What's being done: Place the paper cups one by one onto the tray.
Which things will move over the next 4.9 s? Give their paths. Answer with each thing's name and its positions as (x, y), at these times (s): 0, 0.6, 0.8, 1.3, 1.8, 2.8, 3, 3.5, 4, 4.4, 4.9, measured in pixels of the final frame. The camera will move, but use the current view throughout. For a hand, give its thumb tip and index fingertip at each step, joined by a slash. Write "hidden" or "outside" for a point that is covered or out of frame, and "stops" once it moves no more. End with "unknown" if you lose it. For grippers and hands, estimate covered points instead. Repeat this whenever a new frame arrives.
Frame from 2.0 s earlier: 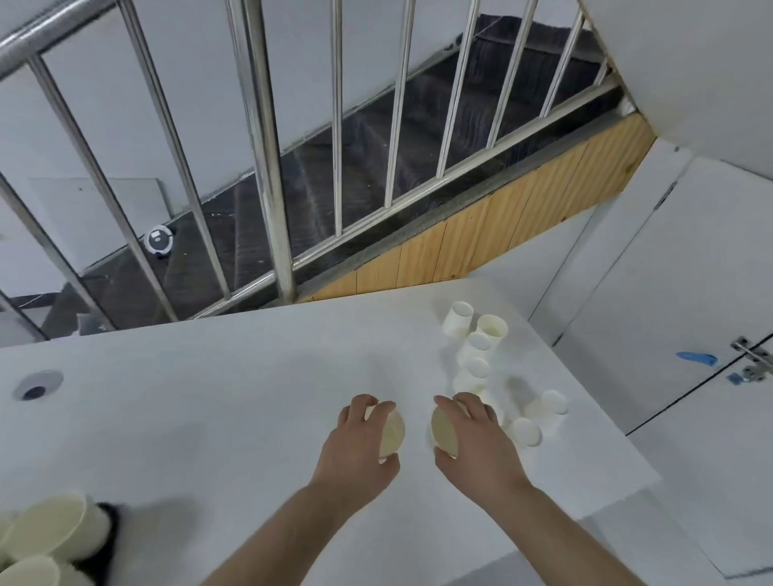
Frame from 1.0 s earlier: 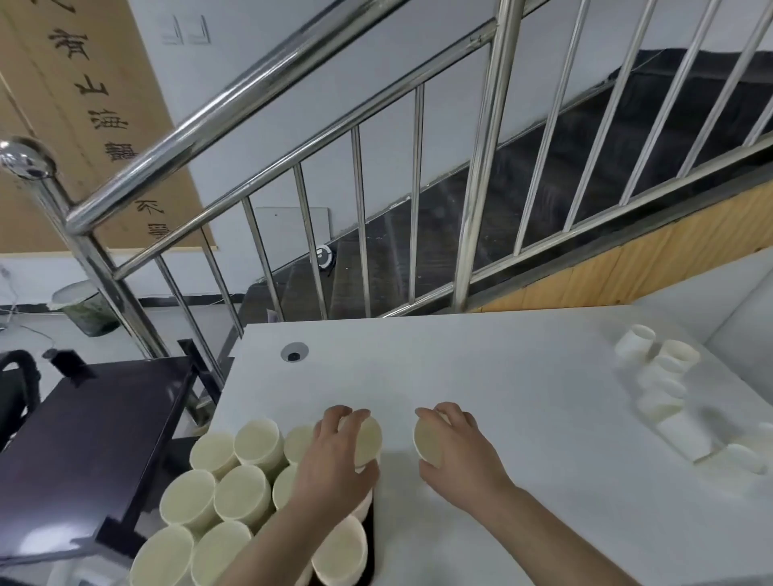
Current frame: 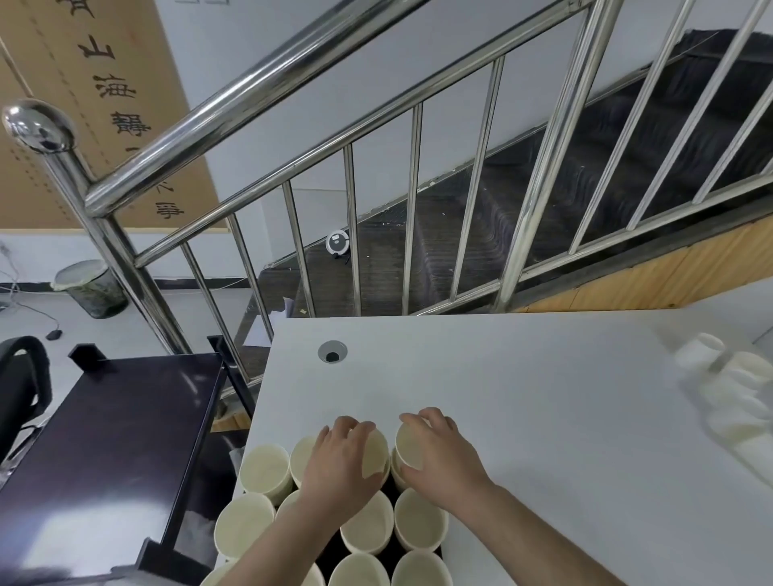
white paper cup: (371, 453) (371, 459) (371, 459) (373, 465) (375, 472) stops
white paper cup: (412, 447) (407, 459) (406, 460) (412, 464) stops
white paper cup: outside outside outside outside outside outside outside outside outside outside (725, 477)
white paper cup: (757, 455) (757, 455) (757, 455) (757, 455) (757, 455) (757, 455) (757, 455) (757, 455) (757, 455) (757, 455) (728, 475)
left hand: (382, 467)/(374, 418) (384, 467)/(375, 428) (382, 466)/(375, 433) (429, 454)/(418, 413) (647, 532)/(631, 481) outside outside outside outside outside/(758, 440) (740, 493)/(721, 440)
right hand: (408, 456)/(400, 408) (403, 467)/(406, 433) (403, 467)/(407, 436) (438, 456)/(440, 413) (690, 528)/(674, 474) outside outside outside outside outside (765, 483)/(735, 432)

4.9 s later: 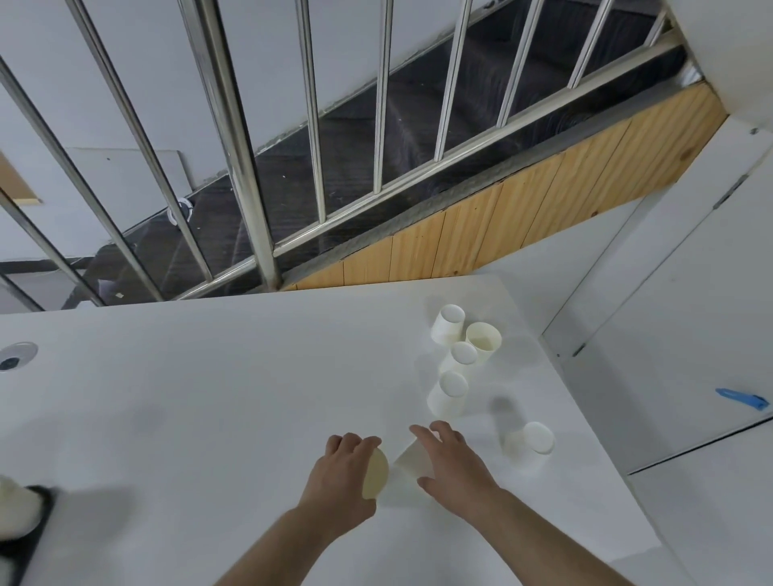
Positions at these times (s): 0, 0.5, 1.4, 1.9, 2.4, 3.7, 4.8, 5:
white paper cup: (371, 472) (360, 471) (361, 468) (356, 463) (351, 452) outside outside outside
white paper cup: (418, 459) (414, 464) (423, 451) (417, 452) (409, 452) outside outside outside
left hand: (372, 491)/(380, 432) (355, 487)/(368, 430) (366, 485)/(370, 430) (359, 481)/(366, 427) (354, 465)/(366, 415) outside outside outside
right hand: (420, 471)/(413, 417) (416, 474)/(409, 441) (413, 468)/(428, 462) (397, 475)/(407, 421) (399, 462)/(394, 413) outside outside outside

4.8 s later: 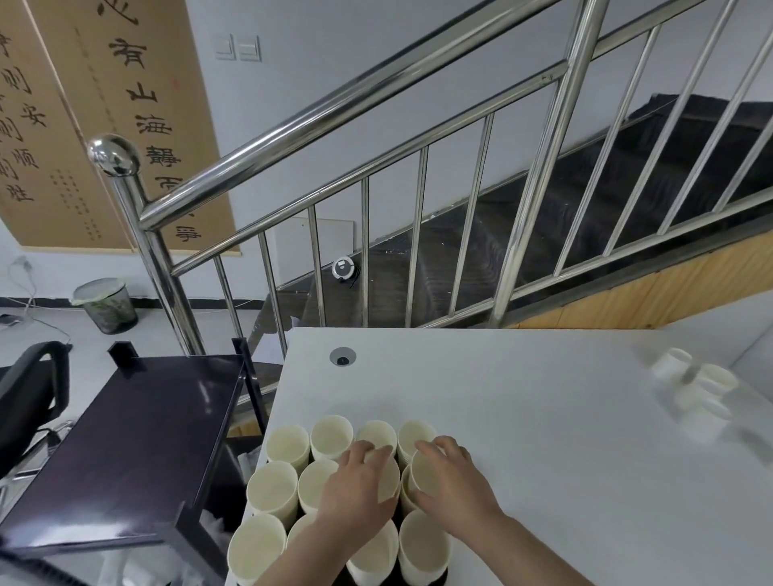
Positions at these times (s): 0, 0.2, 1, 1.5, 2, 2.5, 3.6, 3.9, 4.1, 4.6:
white paper cup: (705, 419) (705, 419) (705, 419) (705, 419) (705, 419) (705, 419) (702, 404) (733, 392) (726, 399) (693, 427)
left hand: (398, 486)/(393, 435) (402, 490)/(394, 439) (405, 483)/(397, 440) (573, 502)/(556, 448) outside/(760, 483) (765, 437)/(745, 404) (719, 397)/(691, 369) (761, 386)/(730, 356) (755, 396)/(732, 367) (708, 430)/(703, 401)
right hand: (413, 481)/(413, 434) (405, 486)/(410, 440) (415, 484)/(419, 444) (585, 501)/(575, 448) outside outside (721, 392)/(710, 382) (759, 385)/(735, 383) (765, 395)/(753, 391) outside

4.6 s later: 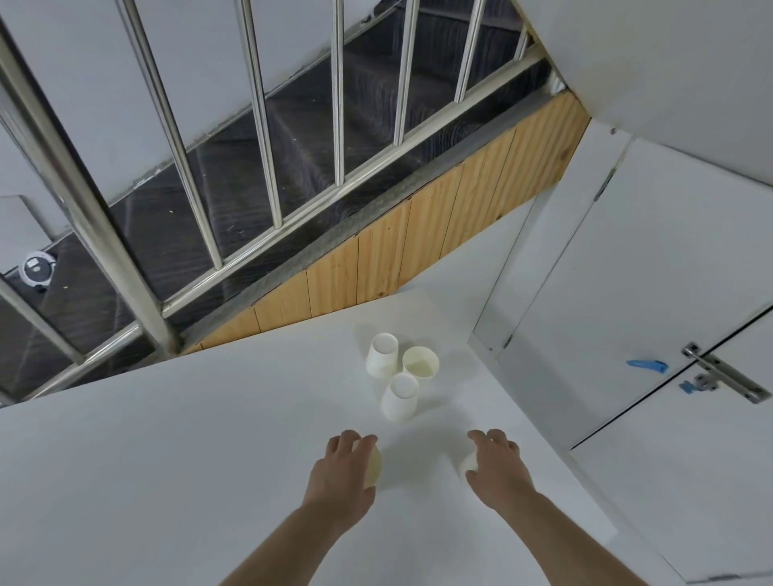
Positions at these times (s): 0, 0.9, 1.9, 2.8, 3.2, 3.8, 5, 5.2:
white paper cup: (368, 465) hidden (371, 469) (368, 457) (336, 492) outside outside outside
white paper cup: (475, 468) (423, 428) (439, 459) (431, 456) (416, 479) outside outside outside
left hand: (371, 478)/(376, 429) (432, 438)/(414, 390) (382, 484)/(378, 427) (374, 470)/(379, 418) (347, 503)/(350, 439) outside outside outside
right hand: (472, 465)/(469, 426) (445, 418)/(428, 414) (467, 464)/(450, 451) (425, 471)/(420, 419) (409, 496)/(404, 433) outside outside outside

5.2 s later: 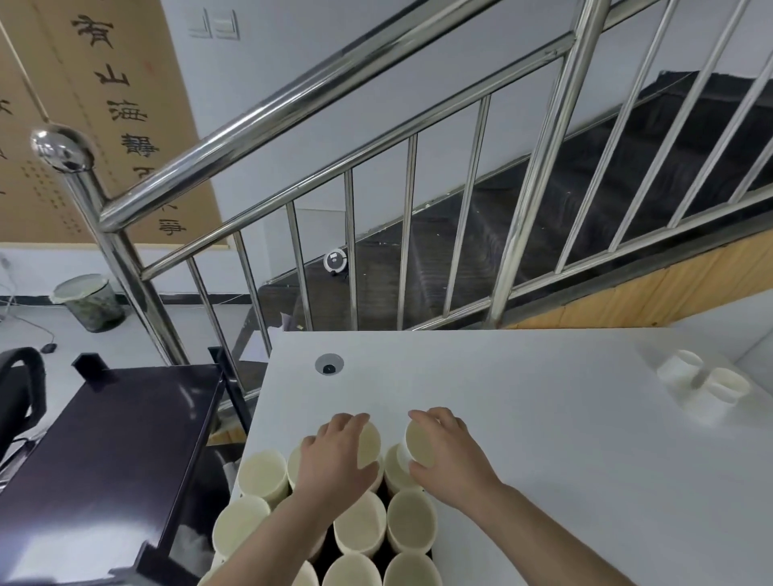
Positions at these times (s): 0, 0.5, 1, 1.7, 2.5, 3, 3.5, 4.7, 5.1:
white paper cup: (365, 445) (368, 462) (368, 464) (362, 468) stops
white paper cup: (420, 443) (401, 459) (401, 464) (405, 466) stops
white paper cup: (710, 404) (710, 404) (710, 404) (710, 404) (710, 404) (710, 404) (708, 403) (690, 401) (657, 398)
left hand: (377, 453)/(367, 403) (382, 472)/(368, 426) (380, 471)/(367, 437) (466, 475)/(455, 430) (754, 537)/(730, 481) (719, 439)/(701, 406) (698, 412)/(685, 384) (730, 393)/(689, 357) (693, 394)/(677, 360)
right hand: (415, 455)/(410, 404) (390, 470)/(392, 423) (390, 469)/(396, 434) (495, 461)/(485, 420) outside (766, 453)/(749, 422) (731, 405)/(716, 379) (720, 385)/(701, 386) (726, 392)/(725, 386)

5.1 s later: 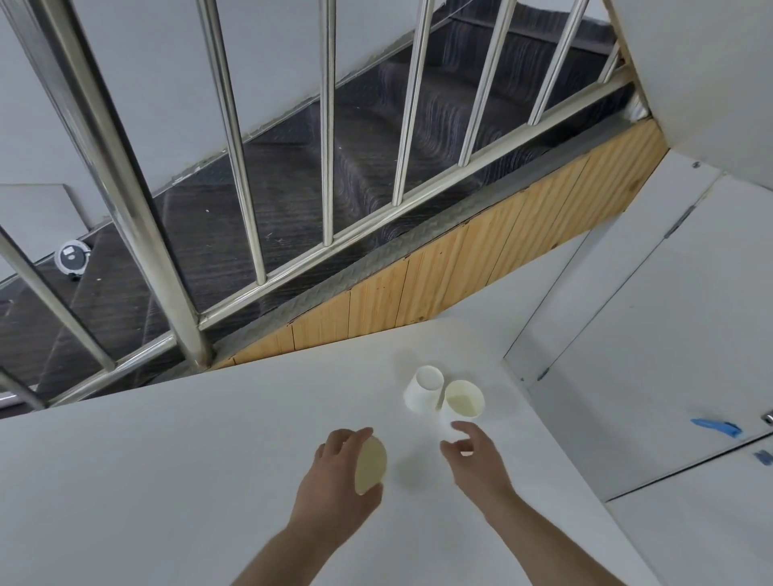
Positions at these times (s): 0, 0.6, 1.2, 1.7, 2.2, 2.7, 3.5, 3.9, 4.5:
white paper cup: (367, 464) (351, 478) (358, 484) (354, 487) (341, 486) outside outside hidden hidden
white paper cup: (463, 401) (460, 413) (412, 473) (405, 479) (397, 488) outside outside hidden hidden
left hand: (381, 476)/(373, 418) (353, 489)/(357, 434) (359, 497)/(363, 442) (355, 501)/(361, 443) (339, 505)/(343, 443) outside unknown
right hand: (442, 441)/(450, 423) (464, 429)/(468, 425) (419, 492)/(428, 480) (392, 504)/(394, 433) (387, 508)/(378, 451) outside/(340, 580) unknown

